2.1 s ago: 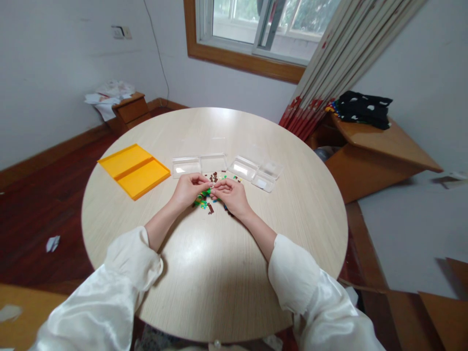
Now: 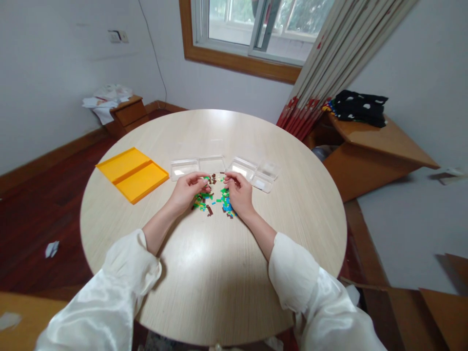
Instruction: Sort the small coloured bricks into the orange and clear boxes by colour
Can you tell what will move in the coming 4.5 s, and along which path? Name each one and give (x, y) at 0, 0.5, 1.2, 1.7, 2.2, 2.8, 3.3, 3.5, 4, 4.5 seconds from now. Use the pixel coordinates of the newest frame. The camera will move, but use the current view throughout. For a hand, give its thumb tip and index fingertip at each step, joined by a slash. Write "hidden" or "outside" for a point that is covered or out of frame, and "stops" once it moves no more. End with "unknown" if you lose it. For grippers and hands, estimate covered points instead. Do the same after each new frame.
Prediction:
small green and brown brick assembly: (205, 178) (202, 178) (197, 173) (203, 175) (203, 179) (197, 176) (189, 172) (191, 173) (203, 178) (201, 176)
left hand: (211, 181)/(210, 177) (207, 179)/(202, 177) (203, 176)/(198, 173) (205, 176)/(201, 174) (209, 182)/(204, 179) (199, 175)/(194, 176) (194, 172)/(192, 168) (196, 172)/(192, 170) (203, 178)/(199, 177) (201, 178)/(196, 176)
right hand: (229, 179)/(224, 175) (232, 178)/(228, 174) (243, 180)/(237, 183) (228, 187)/(219, 180) (227, 186)/(223, 191) (229, 185)/(221, 186) (227, 190)/(219, 192) (222, 192)/(219, 195) (221, 191)/(220, 195) (224, 186)/(221, 187)

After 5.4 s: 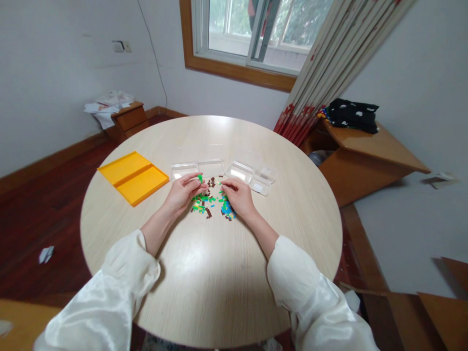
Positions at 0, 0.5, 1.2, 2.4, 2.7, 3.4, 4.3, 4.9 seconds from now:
small green and brown brick assembly: (200, 178) (204, 182) (209, 187) (213, 187) stops
left hand: (203, 182)/(201, 174) (210, 185)/(204, 182) (217, 191)/(209, 188) (217, 192)/(215, 187) (217, 192)/(215, 188) (216, 188)/(214, 183) (218, 190)/(211, 188) (218, 191)/(212, 188)
right hand: (223, 186)/(219, 185) (218, 187)/(217, 186) (219, 186)/(219, 187) (216, 189)/(216, 188) (218, 189)/(218, 188) (216, 189)/(217, 188) stops

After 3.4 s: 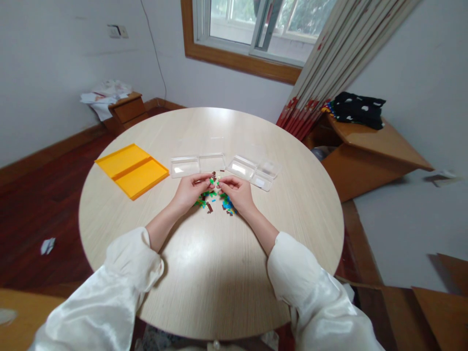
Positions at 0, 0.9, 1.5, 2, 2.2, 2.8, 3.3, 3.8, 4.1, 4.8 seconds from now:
small green and brown brick assembly: (212, 181) (214, 182) (214, 182) (215, 183) (215, 183) (213, 183) (213, 182) (213, 183) (212, 183) (204, 175)
left hand: (217, 182)/(215, 177) (219, 185)/(212, 182) (219, 185)/(212, 183) (219, 186)/(213, 183) (220, 186)/(214, 182) (218, 185)/(213, 181) (217, 184)/(212, 179) (219, 186)/(215, 180) (218, 186)/(215, 180) (206, 175)/(204, 169)
right hand: (216, 183)/(217, 182) (216, 184)/(215, 183) (215, 185)/(218, 184) (215, 185)/(219, 184) (215, 185)/(219, 184) (214, 184)/(218, 184) (214, 185)/(215, 184) (212, 186)/(213, 183) (212, 186)/(212, 184) (230, 176)/(226, 174)

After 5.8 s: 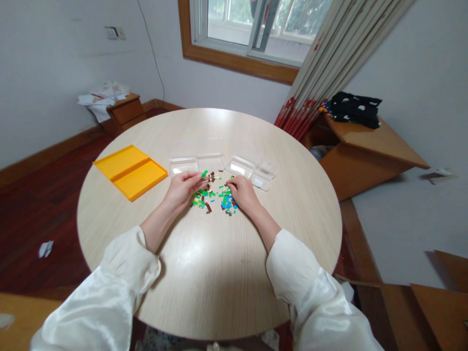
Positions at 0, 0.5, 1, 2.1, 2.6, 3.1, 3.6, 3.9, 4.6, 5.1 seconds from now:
small green and brown brick assembly: (205, 175) (206, 175) (209, 178) (215, 180) (214, 180) (214, 180) (213, 183) (213, 179) (213, 181) (221, 175)
left hand: (205, 175)/(200, 176) (207, 177)/(203, 178) (209, 181)/(209, 178) (217, 183)/(212, 184) (218, 184)/(212, 184) (219, 184)/(212, 184) (214, 181)/(210, 180) (212, 178)/(211, 181) (212, 181)/(210, 178) (211, 179)/(211, 177)
right hand: (229, 184)/(224, 186) (229, 178)/(223, 179) (222, 178)/(221, 178) (217, 178)/(214, 181) (215, 180)/(216, 179) (214, 180)/(217, 177) (215, 182)/(213, 179) (218, 182)/(214, 180) (213, 184)/(212, 181) (224, 175)/(220, 181)

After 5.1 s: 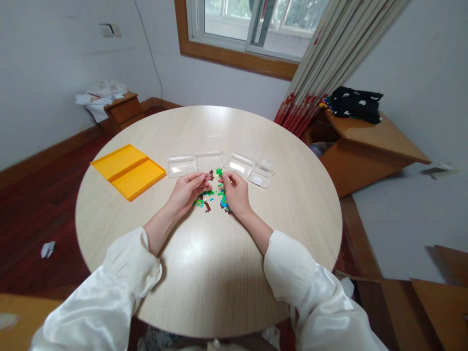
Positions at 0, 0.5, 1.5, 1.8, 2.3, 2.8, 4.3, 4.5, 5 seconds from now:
small green and brown brick assembly: (219, 173) (228, 171) (188, 163) (174, 159) (170, 155) (174, 157) (203, 177) (201, 177) (147, 150)
left hand: (209, 177)/(209, 176) (208, 175)/(207, 177) (196, 167)/(193, 167) (179, 160)/(177, 160) (171, 156)/(171, 162) (178, 159)/(176, 163) (204, 182)/(203, 178) (203, 182)/(201, 178) (192, 176)/(189, 175)
right hand: (222, 173)/(219, 179) (233, 167)/(227, 181) (213, 178)/(207, 185) (214, 179)/(210, 184) (214, 181)/(210, 186) (214, 181)/(210, 186) (204, 178)/(199, 174) (204, 178)/(198, 176) (153, 148)/(145, 148)

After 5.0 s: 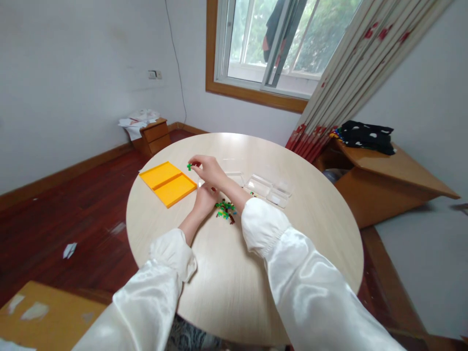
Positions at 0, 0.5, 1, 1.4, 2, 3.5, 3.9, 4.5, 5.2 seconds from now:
small green and brown brick assembly: (189, 167) (179, 175) (183, 176) (181, 176) (179, 182) stops
left hand: (220, 191)/(218, 190) (217, 188)/(216, 186) (215, 188)/(216, 189) (213, 186)/(214, 188) (213, 185)/(213, 184) (213, 185)/(213, 182) (213, 185)/(214, 182) (213, 186)/(213, 187) (213, 186)/(213, 187)
right hand: (194, 166)/(188, 166) (184, 173)/(178, 174) (186, 174)/(181, 174) (184, 174)/(179, 174) (184, 174)/(179, 175) (181, 179)/(181, 177) stops

